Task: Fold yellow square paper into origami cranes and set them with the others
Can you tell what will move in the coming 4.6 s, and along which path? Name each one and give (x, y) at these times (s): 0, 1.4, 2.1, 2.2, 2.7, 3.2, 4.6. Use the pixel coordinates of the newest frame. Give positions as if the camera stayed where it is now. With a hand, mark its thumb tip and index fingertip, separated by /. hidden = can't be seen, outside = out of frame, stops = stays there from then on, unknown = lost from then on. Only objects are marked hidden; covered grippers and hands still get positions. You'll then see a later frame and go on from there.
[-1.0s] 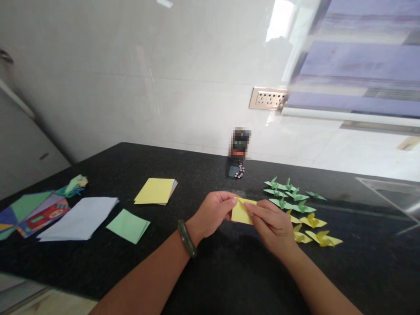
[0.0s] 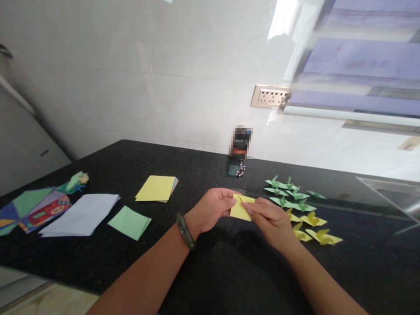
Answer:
left hand: (243, 200)/(246, 200) (240, 196)/(241, 199) (240, 198)/(242, 205) (243, 197)/(242, 205) (243, 202)/(242, 206) (240, 196)/(239, 205) (244, 206)/(247, 206)
right hand: (250, 210)/(240, 207) (249, 212)/(240, 209) (248, 217)/(238, 213) (247, 217)/(237, 214) (246, 218)/(234, 214) (247, 218)/(235, 215) (245, 210)/(250, 215)

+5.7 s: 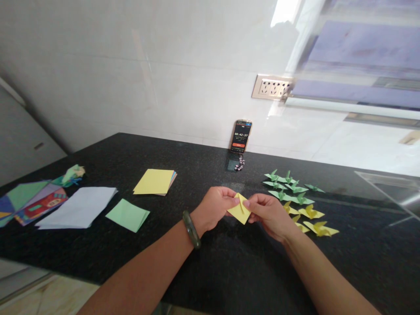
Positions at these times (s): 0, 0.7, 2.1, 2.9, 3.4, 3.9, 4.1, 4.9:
folded yellow origami paper: (240, 208) (239, 210) (238, 207) (240, 211) (245, 200) (251, 205) (252, 203) (239, 193)
left hand: (242, 201)/(241, 201) (247, 198)/(242, 203) (242, 187)/(240, 203) (245, 197)/(242, 204) (243, 193)/(238, 197) (250, 207)/(247, 214) (251, 211)/(251, 219) (237, 189)/(242, 193)
right hand: (243, 204)/(250, 209) (242, 203)/(249, 212) (243, 202)/(249, 211) (240, 209)/(245, 215) (251, 197)/(253, 201) (249, 197)/(251, 205) (252, 194)/(255, 203) (250, 198)/(245, 196)

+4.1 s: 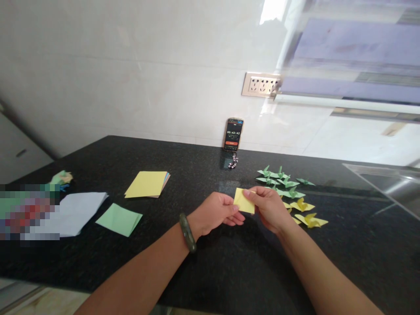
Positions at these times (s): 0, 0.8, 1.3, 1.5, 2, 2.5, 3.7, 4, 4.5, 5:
folded yellow origami paper: (244, 200) (231, 191) (233, 189) (234, 188) (236, 191) (237, 189) (238, 192) stops
left hand: (243, 208)/(243, 216) (229, 188)/(234, 190) (234, 194)/(238, 189) (237, 199)/(240, 189) (238, 203)/(245, 192) (242, 200)/(240, 206) (240, 194)/(242, 204) (237, 196)/(240, 203) (242, 201)/(241, 205) (238, 199)/(240, 204)
right hand: (243, 191)/(247, 200) (241, 196)/(237, 194) (244, 198)/(236, 198) (244, 198)/(237, 198) (242, 194)/(240, 196) stops

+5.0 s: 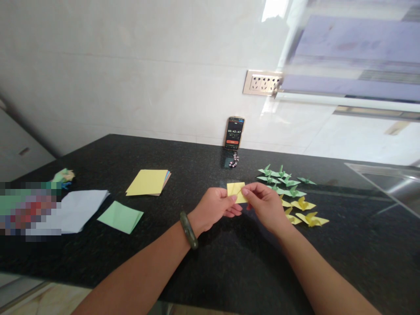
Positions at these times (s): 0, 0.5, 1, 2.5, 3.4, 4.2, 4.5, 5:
folded yellow origami paper: (236, 192) (236, 192) (238, 194) (239, 195) (243, 190) (248, 185) (236, 195) (237, 187)
left hand: (238, 197)/(240, 202) (237, 198)/(240, 202) (239, 200)/(241, 205) (245, 202)/(242, 210) (241, 196)/(236, 205) (228, 178)/(233, 194) (234, 186)/(234, 191) (233, 193)/(239, 184)
right hand: (243, 190)/(244, 195) (243, 189)/(243, 194) (241, 192)/(242, 191) (240, 194)/(249, 205) (237, 197)/(238, 199) (253, 189)/(249, 188) (246, 197)/(237, 195) (245, 198)/(233, 197)

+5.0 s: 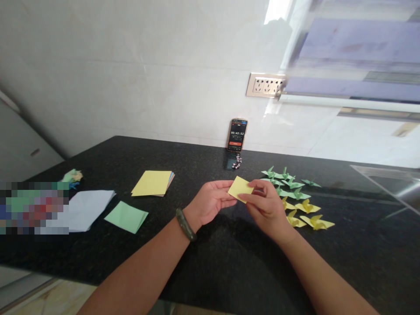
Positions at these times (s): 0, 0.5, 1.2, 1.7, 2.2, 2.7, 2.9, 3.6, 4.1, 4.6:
left hand: (237, 195)/(243, 185) (238, 195)/(245, 184) (244, 196)/(250, 186) (248, 199)/(247, 199) (246, 198)/(249, 199) (245, 198)/(247, 201) (241, 194)/(239, 197) (240, 187)/(237, 196) (238, 183)/(236, 194) (242, 190)/(237, 198)
right hand: (249, 200)/(237, 198) (247, 199)/(240, 194) (248, 192)/(248, 196) (249, 194)/(248, 198) (249, 193)/(250, 196) (250, 192)/(257, 183) (243, 194)/(245, 189) (241, 199)/(251, 180) (241, 199)/(253, 182) (239, 201)/(250, 182)

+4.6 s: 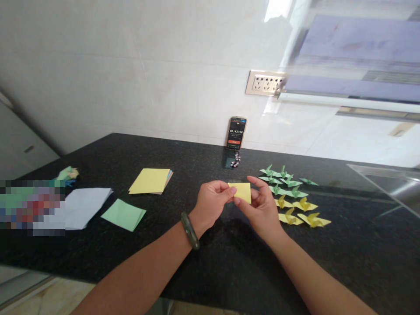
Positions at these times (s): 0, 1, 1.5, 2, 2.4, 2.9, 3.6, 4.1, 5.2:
folded yellow origami paper: (241, 192) (241, 197) (240, 196) (237, 198) (237, 198) (237, 198) (237, 198) (235, 199) (235, 202)
right hand: (237, 199)/(248, 180) (244, 192)/(243, 194) (248, 194)/(240, 189) (247, 202)/(234, 196) (246, 202)/(234, 192) (248, 201)/(234, 193) (248, 201)/(233, 194) (246, 203)/(231, 197) (238, 198)/(240, 204)

